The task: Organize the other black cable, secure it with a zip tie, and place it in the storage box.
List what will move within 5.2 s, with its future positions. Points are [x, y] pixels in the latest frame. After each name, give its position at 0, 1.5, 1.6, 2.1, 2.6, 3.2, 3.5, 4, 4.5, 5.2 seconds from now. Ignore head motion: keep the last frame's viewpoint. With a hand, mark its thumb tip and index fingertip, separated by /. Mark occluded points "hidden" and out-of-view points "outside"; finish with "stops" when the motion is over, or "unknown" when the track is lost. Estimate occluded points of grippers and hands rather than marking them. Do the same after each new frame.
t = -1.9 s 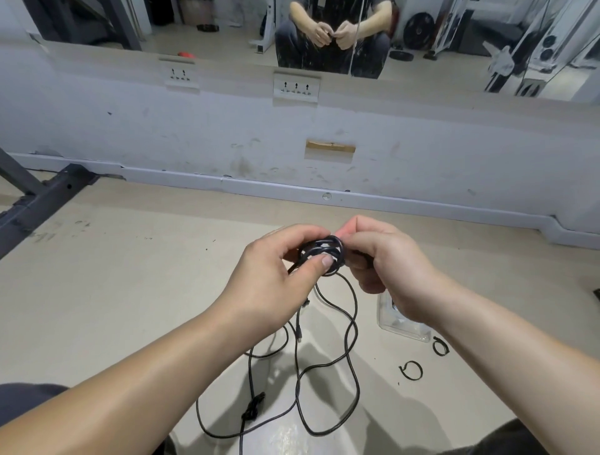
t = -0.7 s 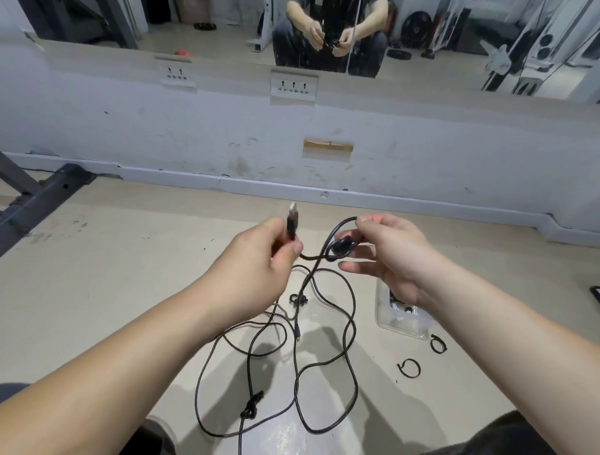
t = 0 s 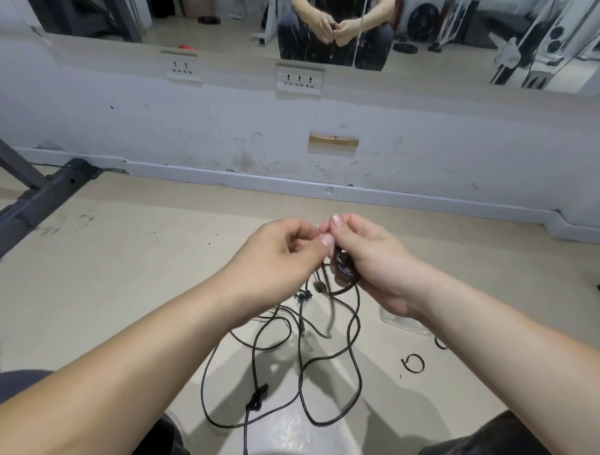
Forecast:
black USB cable: [343, 265] [309, 242] [303, 233] [311, 254] [315, 258] [337, 227] [334, 250] [320, 248] [319, 241] [317, 266]
left hand: [330, 237]/[327, 237] [321, 257]/[306, 238] [319, 242]/[307, 216] [332, 264]/[329, 241] [317, 238]/[324, 218] [283, 216]/[280, 220] [303, 259]/[286, 273] [299, 227]/[314, 229] [313, 235]/[316, 225] [319, 239]/[322, 248]
right hand: [331, 216]/[320, 231] [337, 240]/[334, 240] [335, 239]/[330, 232] [338, 235]/[335, 242] [320, 232]/[315, 231] [364, 211]/[349, 223] [344, 214]/[343, 234] [326, 231]/[313, 247] [327, 233]/[322, 240] [320, 255]/[333, 251]

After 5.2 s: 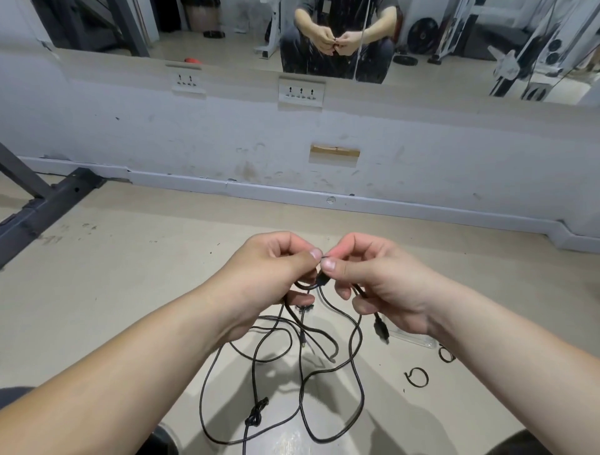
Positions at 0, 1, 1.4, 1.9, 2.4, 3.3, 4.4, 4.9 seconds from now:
black USB cable: [317, 280] [334, 268] [337, 262] [317, 273] [274, 222] [278, 195] [339, 254] [322, 244]
left hand: [319, 252]/[322, 261] [308, 282]/[297, 284] [327, 276]/[316, 298] [314, 284]/[337, 262] [259, 197]/[274, 199] [258, 201]/[266, 202] [322, 237]/[329, 257] [298, 228]/[306, 248]
right hand: [320, 269]/[333, 265] [358, 240]/[358, 243] [360, 236]/[346, 233] [318, 254]/[317, 251] [320, 258]/[330, 294] [343, 231]/[339, 252] [332, 236]/[331, 248] [323, 228]/[330, 247]

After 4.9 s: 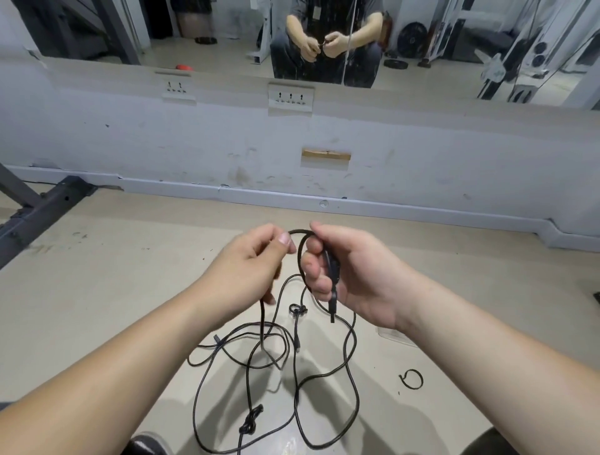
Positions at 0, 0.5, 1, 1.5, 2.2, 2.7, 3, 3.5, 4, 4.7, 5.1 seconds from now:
black USB cable: [307, 249] [339, 273] [365, 266] [333, 258] [335, 269] [338, 282] [322, 264] [352, 250] [316, 254] [346, 253] [304, 264]
left hand: [284, 233]/[292, 253] [334, 328]/[326, 333] [342, 319]/[339, 329] [299, 232]/[302, 241] [323, 291]/[312, 312] [328, 308]/[316, 322] [302, 236]/[295, 244] [313, 285]/[316, 316] [321, 254]/[306, 257] [298, 330]/[316, 325] [295, 256]/[316, 260]
right hand: [308, 233]/[315, 252] [347, 226]/[332, 232] [377, 208]/[374, 218] [326, 229]/[317, 250] [328, 233]/[325, 241] [341, 225]/[347, 238] [318, 222]/[301, 264] [361, 193]/[343, 218] [322, 225]/[312, 269] [354, 206]/[343, 223] [317, 241]/[326, 272]

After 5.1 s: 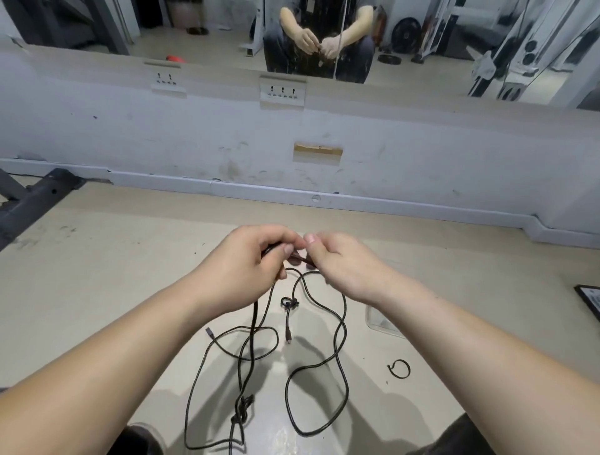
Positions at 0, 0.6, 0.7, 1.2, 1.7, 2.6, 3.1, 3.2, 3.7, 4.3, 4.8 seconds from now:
black USB cable: [292, 256] [329, 248] [327, 253] [324, 258] [319, 261] [336, 258] [303, 273] [303, 274] [334, 246] [303, 280] [351, 228]
left hand: [284, 248]/[304, 252] [236, 278]/[253, 279] [248, 272]/[266, 265] [232, 263]/[244, 237] [286, 236]/[281, 246] [308, 268]/[314, 267] [271, 215]/[277, 243] [275, 221]/[279, 245] [305, 303]/[306, 303] [277, 216]/[271, 243] [309, 287]/[308, 325]
right hand: [305, 234]/[314, 264] [329, 212]/[346, 233] [326, 221]/[342, 238] [322, 227]/[333, 251] [316, 229]/[328, 250] [349, 207]/[351, 228] [287, 229]/[292, 279] [286, 227]/[301, 269] [331, 212]/[326, 223] [289, 221]/[299, 274] [357, 193]/[345, 204]

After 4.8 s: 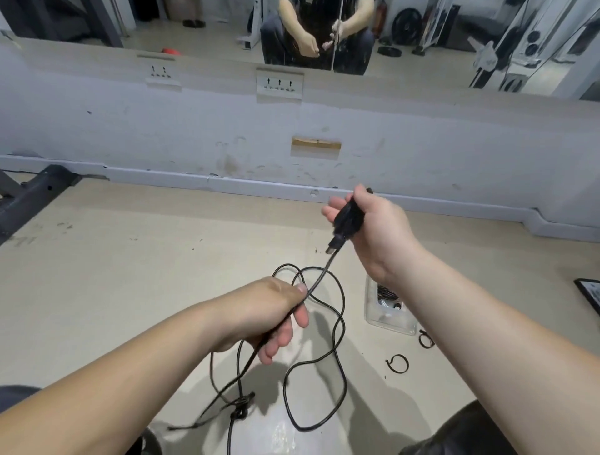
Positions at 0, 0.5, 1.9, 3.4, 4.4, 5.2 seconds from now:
black USB cable: [347, 223] [304, 268] [322, 237] [338, 230] [320, 227] [308, 263]
left hand: [304, 284]/[304, 322] [283, 217]/[275, 234] [252, 295]/[269, 293] [296, 278]/[295, 292] [288, 260]/[305, 265] [286, 229]/[280, 233]
right hand: [353, 188]/[341, 198] [293, 218]/[290, 263] [328, 204]/[317, 222] [347, 187]/[332, 210] [325, 187]/[314, 211] [290, 215]/[293, 261]

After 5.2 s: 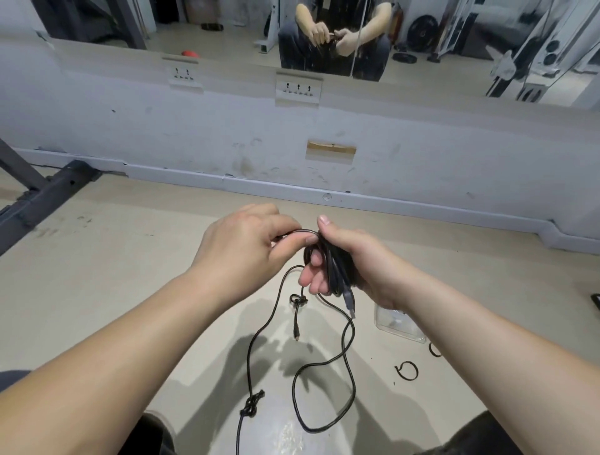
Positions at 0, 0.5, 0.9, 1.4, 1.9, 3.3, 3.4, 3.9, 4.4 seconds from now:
black USB cable: [331, 265] [339, 270] [328, 289] [328, 277] [373, 302] [364, 352] [362, 353] [375, 345] [373, 349]
left hand: [311, 230]/[303, 233] [320, 235]/[335, 259] [315, 253]/[324, 264] [306, 262]/[322, 264] [365, 278]/[379, 288] [362, 348]/[365, 358] [358, 352]/[364, 358] [374, 341]/[380, 348] [371, 344]/[373, 357]
right hand: [315, 216]/[316, 261] [316, 239]/[335, 269] [311, 248]/[325, 255] [325, 237]/[324, 253] [369, 253]/[360, 273] [401, 384]/[402, 385] [396, 384]/[401, 387] [410, 355]/[415, 359] [417, 364]/[420, 362]

